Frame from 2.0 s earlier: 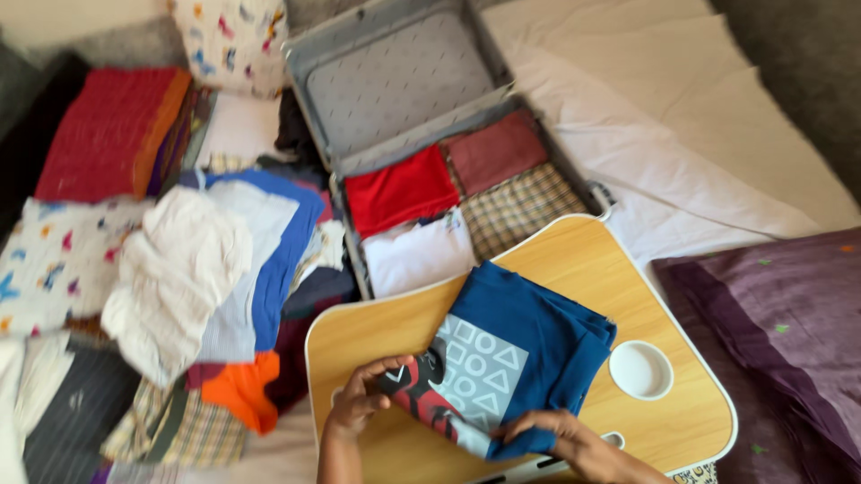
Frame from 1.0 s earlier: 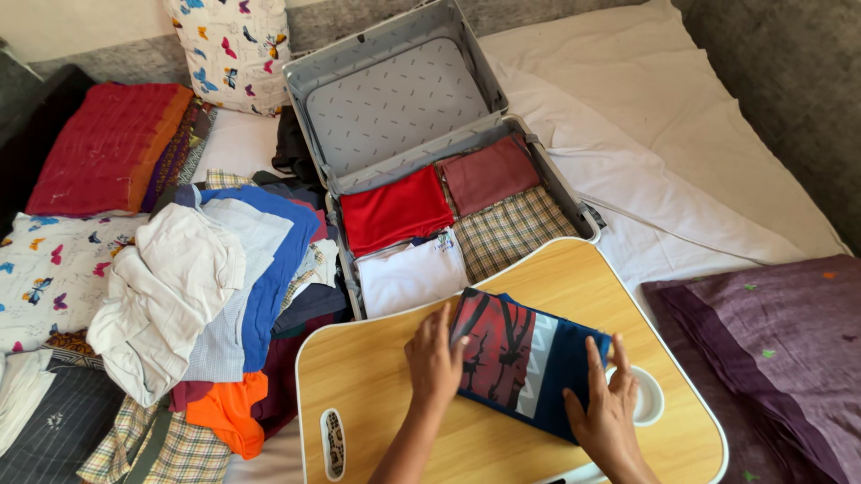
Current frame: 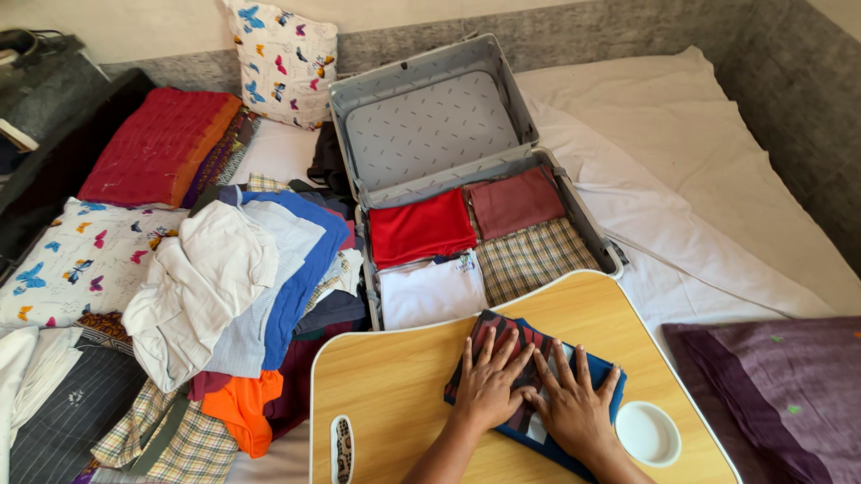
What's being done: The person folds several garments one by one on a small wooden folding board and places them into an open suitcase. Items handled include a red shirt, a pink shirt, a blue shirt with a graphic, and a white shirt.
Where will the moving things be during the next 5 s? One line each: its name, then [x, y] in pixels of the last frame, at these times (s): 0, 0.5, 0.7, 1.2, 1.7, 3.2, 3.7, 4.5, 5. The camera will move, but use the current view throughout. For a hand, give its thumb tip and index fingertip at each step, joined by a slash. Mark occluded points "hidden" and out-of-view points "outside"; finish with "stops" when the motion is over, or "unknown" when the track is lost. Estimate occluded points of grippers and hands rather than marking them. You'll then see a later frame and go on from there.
blue graphic shirt: [534, 387] [481, 384] [478, 385] [477, 383] [474, 377] [481, 389] [490, 380] [494, 368] [531, 241]
left hand: [532, 393]/[531, 345] [485, 384]/[473, 339] [481, 384]/[468, 341] [481, 383]/[469, 339] [480, 380]/[467, 338] [486, 385]/[474, 342] [476, 364]/[456, 326] [453, 376]/[443, 350] [512, 259]/[473, 229]
right hand: [528, 395]/[536, 349] [479, 389]/[479, 341] [478, 390]/[476, 344] [482, 387]/[478, 343] [482, 384]/[476, 342] [490, 392]/[486, 349] [493, 388]/[489, 344] [536, 372]/[545, 350] [561, 235]/[586, 197]

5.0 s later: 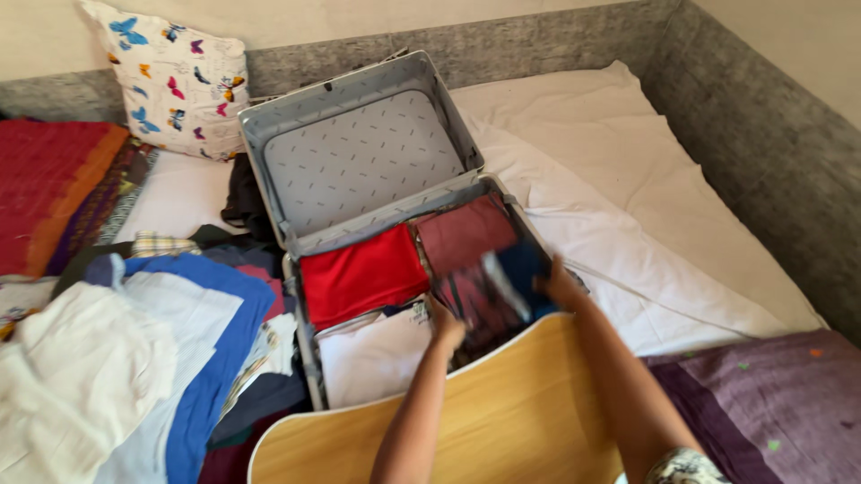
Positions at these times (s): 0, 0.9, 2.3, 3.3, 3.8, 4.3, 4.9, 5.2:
blue graphic shirt: [495, 296] [482, 306] [486, 312] stops
white shirt: [78, 383] [78, 383] [70, 395] [73, 389] [130, 384] [391, 461] [377, 452] [405, 451]
left hand: [474, 312]/[427, 282] [476, 339]/[477, 316] [92, 480]/[46, 449] outside/[27, 467] outside outside outside outside
right hand: [525, 283]/[547, 239] [539, 304]/[540, 279] [212, 465]/[212, 421] [143, 376]/[180, 334] [279, 308]/[281, 277] [590, 431]/[581, 386] [579, 389]/[582, 360] [639, 397]/[622, 375]

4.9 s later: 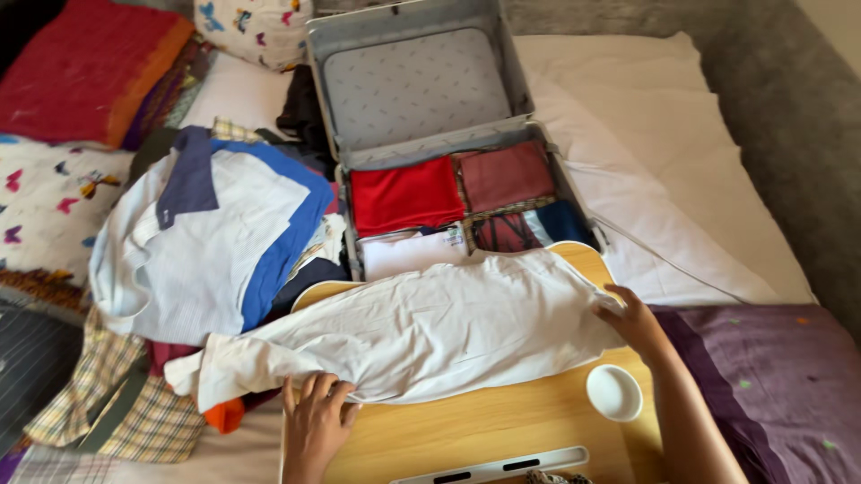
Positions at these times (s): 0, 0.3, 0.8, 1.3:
white shirt: [417, 329] [443, 330] [450, 358] [450, 353]
left hand: [356, 407]/[351, 384] [372, 407]/[368, 394] [387, 407]/[377, 384] [400, 383]/[393, 356]
right hand: [596, 310]/[603, 289] [648, 320]/[637, 302] [625, 340]/[635, 314] [597, 315]/[607, 297]

